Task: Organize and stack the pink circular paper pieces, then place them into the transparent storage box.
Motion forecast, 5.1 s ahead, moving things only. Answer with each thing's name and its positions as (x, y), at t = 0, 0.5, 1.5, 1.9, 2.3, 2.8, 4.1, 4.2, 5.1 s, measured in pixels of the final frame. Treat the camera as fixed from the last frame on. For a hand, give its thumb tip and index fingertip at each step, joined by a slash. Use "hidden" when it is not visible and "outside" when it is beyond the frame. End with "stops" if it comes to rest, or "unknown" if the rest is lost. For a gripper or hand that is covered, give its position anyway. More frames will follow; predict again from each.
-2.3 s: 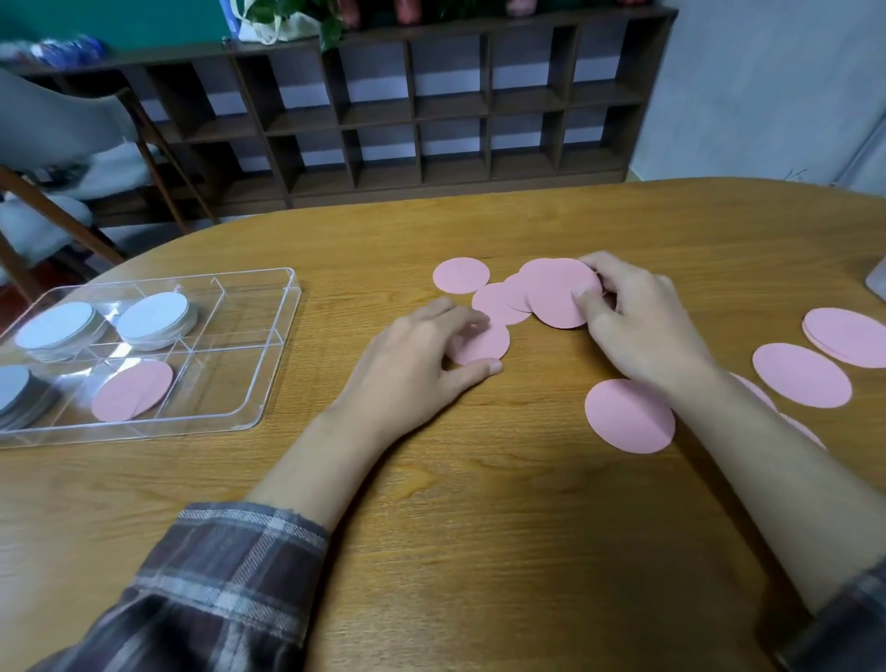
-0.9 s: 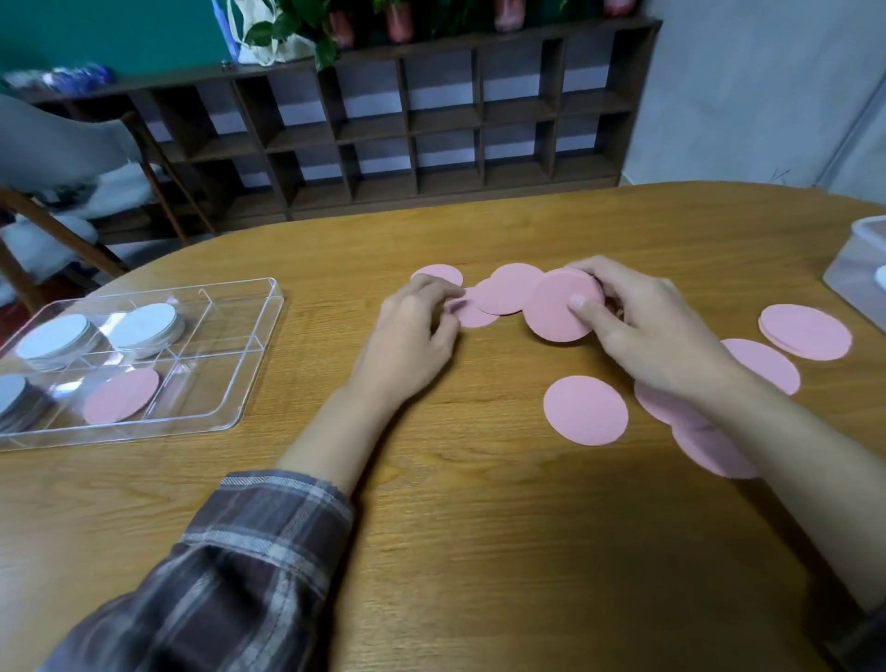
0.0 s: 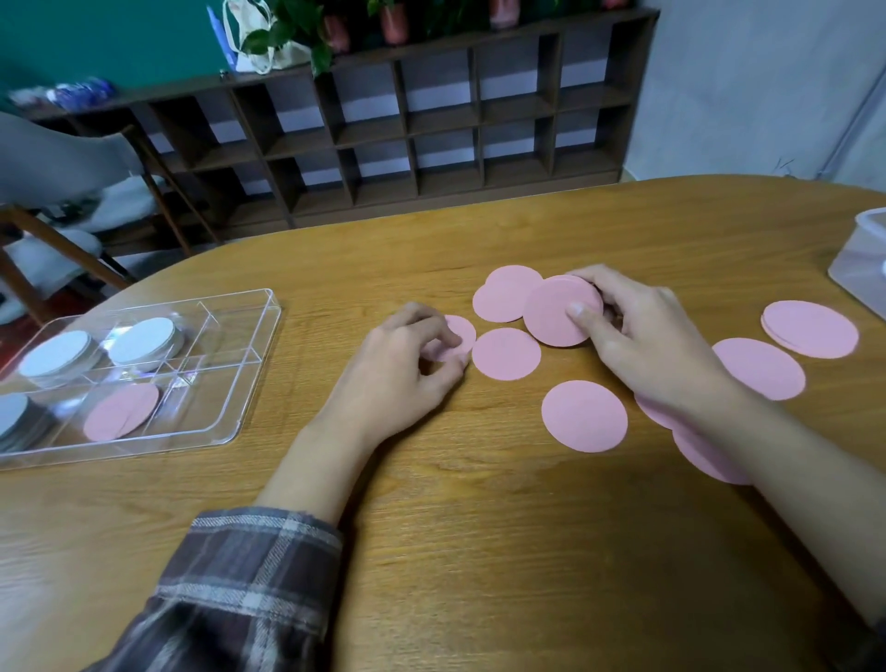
stack of pink paper circles: (562, 310) (551, 314) (557, 311) (557, 306) (537, 322) (568, 300) (556, 308) (549, 311) (542, 314)
pink paper circle: (507, 353) (507, 353) (511, 357) (516, 337) (508, 332) hidden hidden hidden hidden
pink paper circle: (497, 303) (497, 303) (497, 303) (497, 303) (497, 303) (497, 303) (497, 303) (497, 303) (496, 350)
pink paper circle: (515, 281) (515, 281) (515, 281) (515, 281) (515, 281) (515, 281) (497, 330) (490, 332) hidden
left hand: (465, 356)/(457, 350) (444, 305)/(441, 321) (515, 379)/(499, 342) (497, 338)/(492, 346) (477, 312)/(476, 318) (507, 323)/(494, 299) (497, 314)/(503, 325) (495, 312)/(499, 313) (533, 353)/(504, 313)
right hand: (576, 305)/(556, 288) (568, 309)/(539, 282) (572, 305)/(548, 277) (572, 303)/(548, 273) (555, 311)/(519, 298) (584, 297)/(565, 268) (579, 300)/(549, 275) (574, 303)/(541, 280) (569, 311)/(542, 281)

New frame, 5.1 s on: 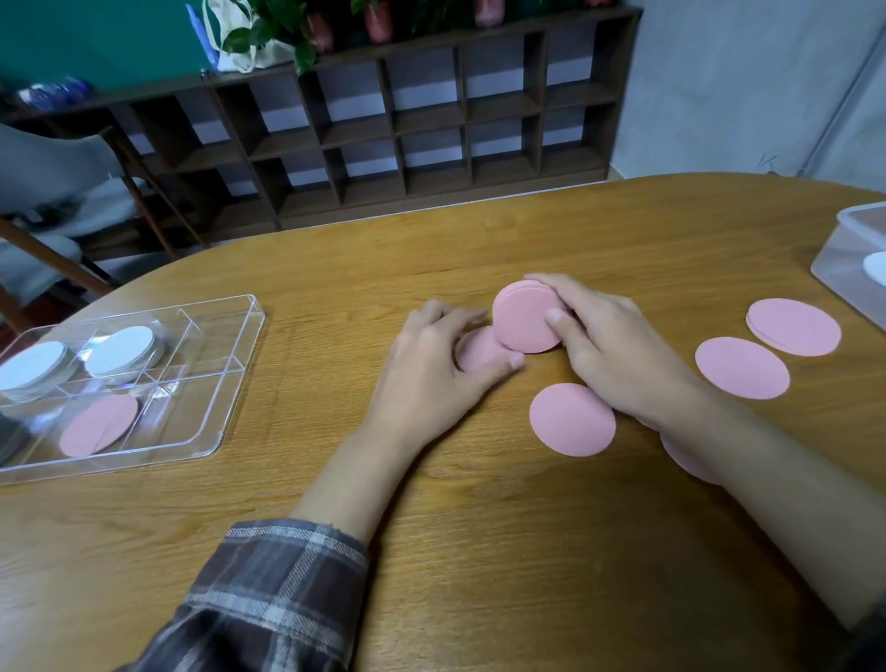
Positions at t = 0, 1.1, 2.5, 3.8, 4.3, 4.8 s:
stack of pink paper circles: (529, 316) (511, 328) (528, 308) (526, 334) (669, 303) (773, 277)
pink paper circle: (485, 352) (510, 337) hidden hidden hidden hidden
pink paper circle: (572, 420) (572, 420) (534, 360) (526, 341) hidden hidden
pink paper circle: (742, 367) (742, 367) (742, 367) (742, 367) (742, 367) (763, 371)
left hand: (520, 356)/(491, 316) (488, 327)/(482, 313) (513, 340)/(502, 340) (507, 333)/(504, 310) (584, 385)/(575, 370) (767, 425)/(737, 345)
right hand: (555, 313)/(529, 283) (540, 313)/(510, 280) (556, 307)/(518, 283) (542, 339)/(525, 328) (690, 305)/(672, 283) (797, 279)/(790, 263)

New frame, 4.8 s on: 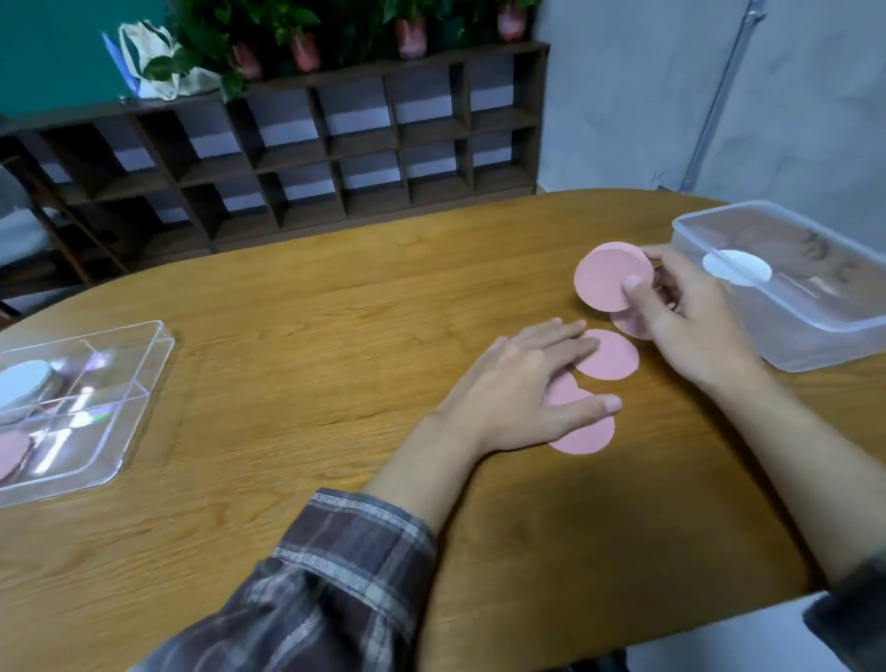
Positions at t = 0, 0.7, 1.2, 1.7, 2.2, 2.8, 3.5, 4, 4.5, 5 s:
stack of pink paper circles: (613, 276) (587, 292) (580, 286) (553, 307) (548, 319) (615, 276) (594, 286) (566, 302) (559, 312) (558, 312)
pink paper circle: (562, 389) (562, 389) (562, 389) (562, 389) (562, 389) (562, 389) (562, 389) (562, 389) (562, 389) (503, 396)
pink paper circle: (606, 355) (553, 363) (546, 353) (542, 327) (546, 323) hidden hidden hidden hidden hidden
pink paper circle: (631, 321) (631, 321) (631, 321) (631, 321) (631, 321) (615, 333) (562, 319) (548, 320) (557, 319) hidden
left hand: (611, 400)/(593, 335) (572, 376)/(537, 349) (544, 362)/(538, 324) (526, 320)/(513, 292) (534, 316)/(514, 314) (603, 369)/(600, 335) (553, 323)/(529, 343) (527, 313)/(526, 291) (539, 323)/(518, 309) (526, 398)/(513, 367)
right hand: (630, 276)/(623, 263) (601, 293)/(592, 277) (598, 288)/(590, 269) (578, 303)/(549, 272) (563, 321)/(547, 279) (632, 283)/(618, 250) (609, 294)/(598, 243) (590, 306)/(559, 271) (570, 312)/(557, 280) (571, 314)/(560, 268)

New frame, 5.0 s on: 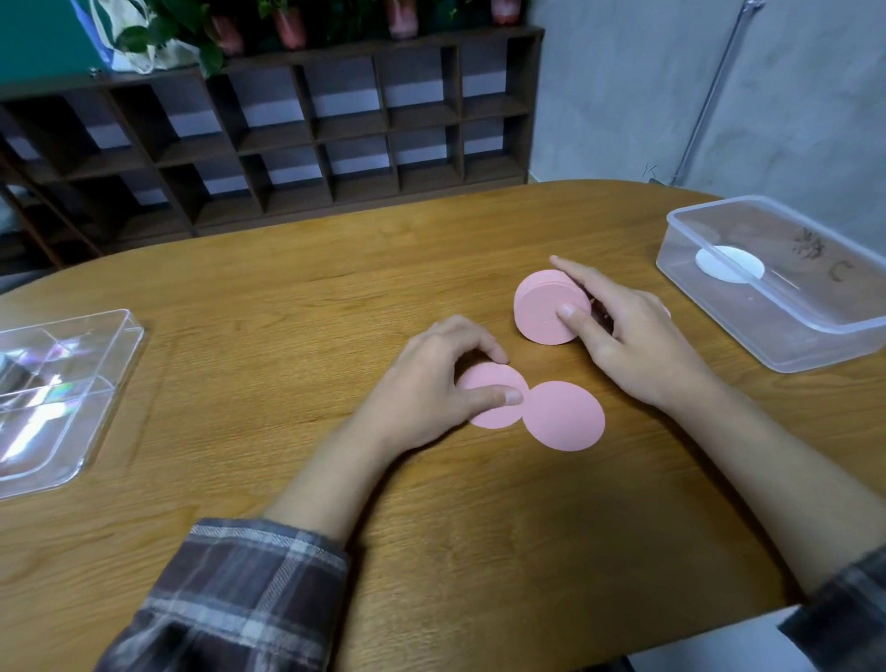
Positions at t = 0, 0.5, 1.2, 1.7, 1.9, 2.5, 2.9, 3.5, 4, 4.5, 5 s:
stack of pink paper circles: (551, 306) (535, 307) (530, 320) (621, 268) (640, 259) (608, 278) (588, 284) (555, 296) (550, 303) (555, 301) (557, 301)
pink paper circle: (493, 395) (514, 344) (527, 329) hidden hidden hidden hidden hidden hidden hidden hidden
pink paper circle: (640, 310) (640, 310) (640, 310) (640, 310) (640, 310) (583, 322) (564, 328) (550, 309) (549, 309) (557, 308) hidden
left hand: (516, 396)/(503, 363) (498, 331)/(489, 323) (511, 319)/(505, 303) (556, 317)/(553, 309) (595, 340)/(606, 318) (587, 352)/(554, 336) (559, 335)/(539, 338) (530, 311)/(521, 276) (528, 301)/(516, 276) (540, 349)/(528, 304) (570, 432)/(568, 382)
right hand: (564, 309)/(554, 261) (555, 313)/(533, 268) (542, 321)/(529, 271) (631, 269)/(626, 241) (653, 262)/(652, 231) (619, 282)/(617, 251) (599, 290)/(591, 253) (589, 292)/(562, 256) (562, 307)/(560, 258) (572, 304)/(560, 272) (573, 303)/(560, 273)

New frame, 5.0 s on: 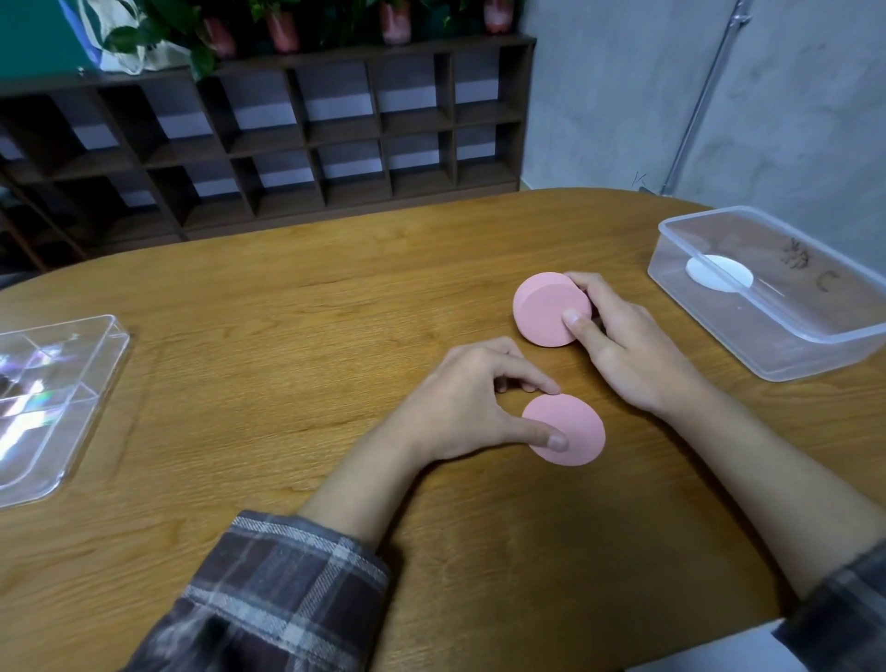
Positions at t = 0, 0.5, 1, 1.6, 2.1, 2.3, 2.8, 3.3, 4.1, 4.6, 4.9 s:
stack of pink paper circles: (551, 309) (547, 309) (527, 329) (524, 324) (515, 353) (489, 387) (96, 532) outside outside outside outside
pink paper circle: (563, 430) (536, 355) (531, 339) hidden hidden hidden hidden hidden hidden hidden hidden
left hand: (565, 441)/(563, 391) (525, 350)/(507, 340) (515, 331)/(495, 295) (505, 328)/(479, 276) (489, 358)/(482, 332) (470, 386)/(458, 363) (173, 477)/(155, 451) outside outside outside outside
right hand: (567, 312)/(553, 282) (564, 314)/(543, 267) (568, 318)/(529, 282) (542, 326)/(543, 271) (531, 352)/(521, 329) (514, 378)/(502, 351) (232, 460)/(238, 416) outside outside outside outside

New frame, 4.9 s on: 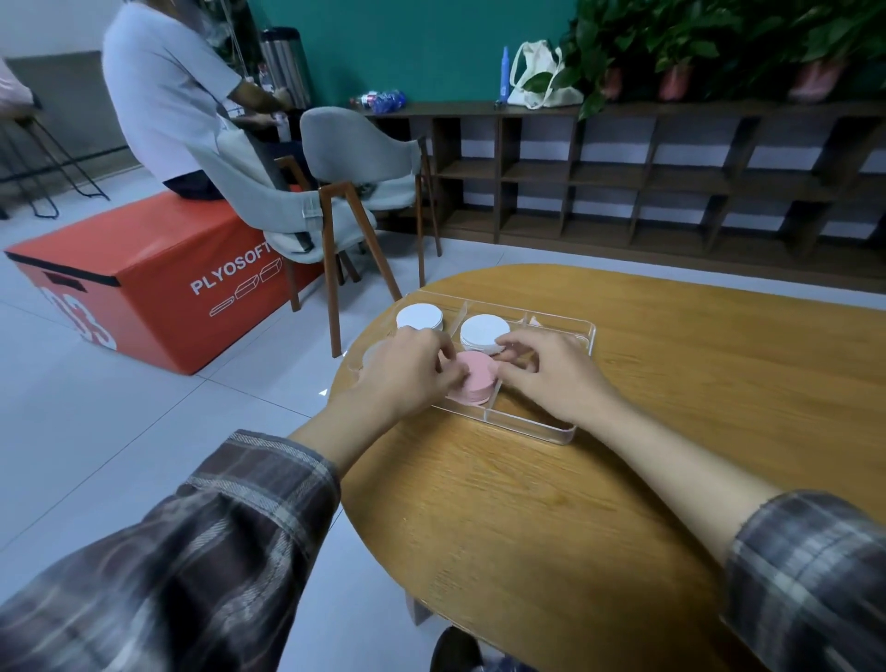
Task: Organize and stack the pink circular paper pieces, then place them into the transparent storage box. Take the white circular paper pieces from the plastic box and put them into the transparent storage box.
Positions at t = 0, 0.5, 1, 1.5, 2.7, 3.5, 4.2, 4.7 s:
white paper circle: outside outside outside outside outside outside (722, 386) (524, 322)
white paper circle: hidden hidden hidden hidden hidden outside (626, 378) (443, 310)
left hand: (464, 363)/(452, 360) (828, 441)/(808, 382) outside outside outside outside (620, 362)/(611, 362) (425, 304)/(423, 307)
right hand: (491, 369)/(495, 346) outside outside outside outside outside (749, 365)/(753, 365) (541, 312)/(547, 310)

